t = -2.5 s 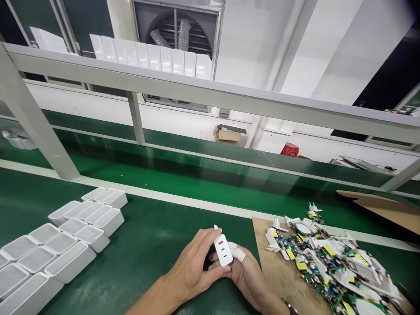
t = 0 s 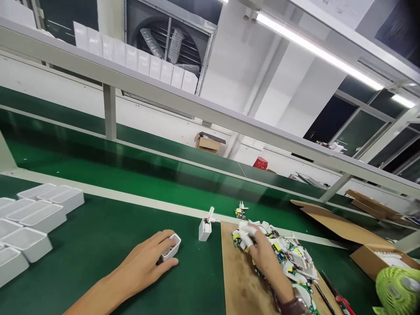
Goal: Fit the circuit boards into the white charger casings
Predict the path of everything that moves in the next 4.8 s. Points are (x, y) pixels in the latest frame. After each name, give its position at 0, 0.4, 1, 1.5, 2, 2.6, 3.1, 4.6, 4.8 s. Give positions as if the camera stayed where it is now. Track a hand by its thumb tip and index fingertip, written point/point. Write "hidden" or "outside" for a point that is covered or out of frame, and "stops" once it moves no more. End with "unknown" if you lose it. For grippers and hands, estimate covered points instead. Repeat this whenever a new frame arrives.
white charger casing: (171, 248) (164, 245) (166, 244) (167, 242) (163, 244) (164, 253) (170, 271) (171, 258) (171, 260)
circuit board with white plug cap: (245, 236) (221, 255) (176, 288) (176, 288) (176, 288) (180, 279) (199, 243) (186, 247) (186, 248)
circuit board with white plug cap: (241, 213) (241, 213) (228, 206) hidden hidden hidden hidden hidden hidden
left hand: (172, 256)/(178, 247) (163, 249)/(171, 242) (163, 256)/(169, 248) (165, 254)/(165, 252) (164, 255)/(169, 227) (158, 271)/(171, 225) (165, 308)/(181, 251) (167, 262)/(182, 240) (169, 262)/(183, 241)

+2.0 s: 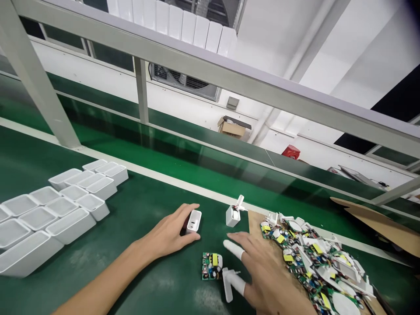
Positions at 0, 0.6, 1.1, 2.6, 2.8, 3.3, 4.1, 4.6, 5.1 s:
white charger casing: (194, 222) (201, 226) (209, 249) (214, 234) (215, 235) (217, 232) (219, 233) (226, 239) (221, 236)
circuit board with white plug cap: (212, 267) (215, 262) (234, 232) (223, 235) (222, 235) (223, 234) (224, 234) (214, 237) (215, 232)
left hand: (195, 233)/(200, 208) (191, 246)/(202, 206) (199, 280)/(211, 232) (198, 239)/(213, 223) (200, 239)/(213, 223) (202, 241)/(213, 224) (202, 241)/(214, 224) (207, 246)/(214, 215) (211, 261)/(208, 207)
right hand: (231, 272)/(226, 244) (228, 273)/(217, 244) (238, 242)/(240, 221) (231, 253)/(225, 226) (229, 255)/(225, 226) (232, 260)/(225, 228) (233, 261)/(224, 230) (220, 251)/(214, 234) (220, 251)/(210, 240)

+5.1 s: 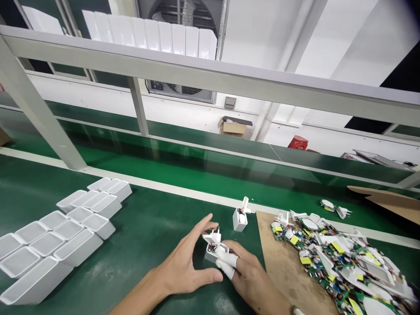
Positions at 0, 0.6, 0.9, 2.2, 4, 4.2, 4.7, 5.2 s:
white charger casing: (216, 253) (219, 251) (218, 253) (211, 244) (234, 223) stops
circuit board with white plug cap: (215, 245) (215, 247) (213, 248) (219, 235) (236, 218) stops
white charger casing: hidden hidden hidden (143, 221) (143, 221) (143, 221) (143, 221) (155, 211)
white charger casing: (38, 282) (38, 282) (38, 282) (38, 282) (38, 282) (38, 282) (79, 264) hidden
left hand: (218, 275)/(209, 217) (210, 251)/(212, 248) (209, 252)/(211, 249) (213, 255)/(213, 222) (131, 213)/(128, 194) (54, 257)/(84, 196) (38, 284)/(63, 209) (159, 219)/(159, 219)
right hand: (226, 263)/(213, 253) (227, 261)/(219, 248) (223, 262)/(221, 246) (223, 254)/(220, 242) unknown

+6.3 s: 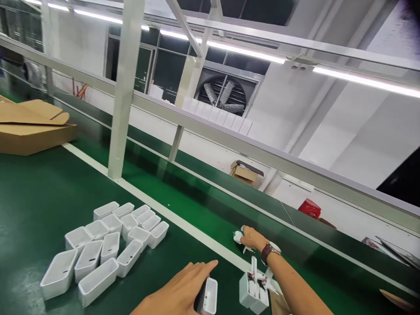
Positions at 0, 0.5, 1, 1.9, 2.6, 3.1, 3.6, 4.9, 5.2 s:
white charger casing: (209, 297) (209, 290) (216, 299) (218, 305) (221, 308) (222, 309) (224, 311) stops
circuit board with white plug cap: (240, 237) (235, 269) outside (266, 303) (259, 313) (270, 314) stops
left hand: outside/(215, 262) outside/(218, 262) outside/(226, 270) outside/(229, 292) outside/(234, 297) (223, 313)/(236, 296) outside/(237, 297) outside/(239, 297) outside/(239, 297)
right hand: (236, 237)/(238, 233) (242, 280)/(232, 257) outside outside/(266, 290) outside/(252, 303) outside/(255, 303) outside/(257, 303) outside/(263, 300) outside/(263, 300)

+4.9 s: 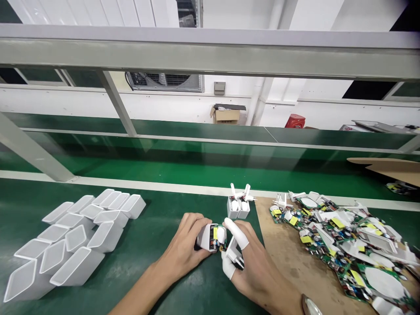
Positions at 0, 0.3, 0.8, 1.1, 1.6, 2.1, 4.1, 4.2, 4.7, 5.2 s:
white charger casing: (206, 237) (206, 238) (215, 244) (215, 240) (212, 239) (214, 241) (222, 208) stops
circuit board with white plug cap: (218, 237) (218, 237) (213, 237) (211, 234) (207, 238) (209, 237) (224, 202) stops
white charger casing: (134, 206) (134, 206) (134, 206) (134, 206) (134, 206) (134, 206) (139, 201) (174, 211) (196, 226) (192, 227)
circuit board with white plug cap: hidden hidden hidden hidden hidden hidden hidden hidden (296, 212) (241, 264)
left hand: (211, 244)/(213, 224) (212, 243)/(213, 224) (209, 249)/(211, 213) (208, 250)/(202, 208) (202, 234)/(209, 224) (200, 226)/(207, 214) (145, 206)/(144, 212) (172, 215)/(170, 220) (200, 241)/(192, 241) (192, 242)/(188, 240)
right hand: (234, 252)/(226, 220) (233, 251)/(227, 220) (222, 258)/(217, 237) (223, 251)/(209, 240) (223, 249)/(211, 237) (221, 254)/(208, 237) (222, 267)/(209, 257) (235, 246)/(226, 233) (302, 219)/(292, 199) (258, 269)/(252, 243)

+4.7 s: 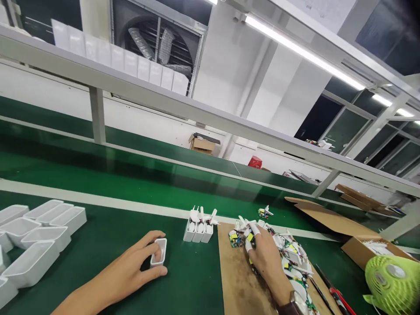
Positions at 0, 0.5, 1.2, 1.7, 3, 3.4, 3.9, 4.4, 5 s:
white charger casing: (158, 252) (154, 252) (160, 266) (161, 274) (168, 267) (169, 267) (169, 268) (177, 267) (171, 267)
circuit board with white plug cap: (249, 236) (201, 286) (186, 281) (192, 251) (182, 263) (183, 262) (184, 262) (176, 267) (174, 259)
left hand: (163, 264)/(154, 266) (157, 263)/(153, 262) (154, 294)/(169, 238) outside/(173, 235) (165, 275)/(185, 245) (166, 276)/(186, 243) (169, 277)/(187, 244) (169, 286)/(185, 247) (172, 284)/(181, 242)
right hand: (253, 243)/(248, 225) (215, 289)/(213, 264) (200, 286)/(186, 263) (201, 260)/(200, 237) (195, 282)/(188, 244) (195, 278)/(187, 247) (201, 284)/(189, 245) (191, 270)/(188, 246) (184, 277)/(172, 271)

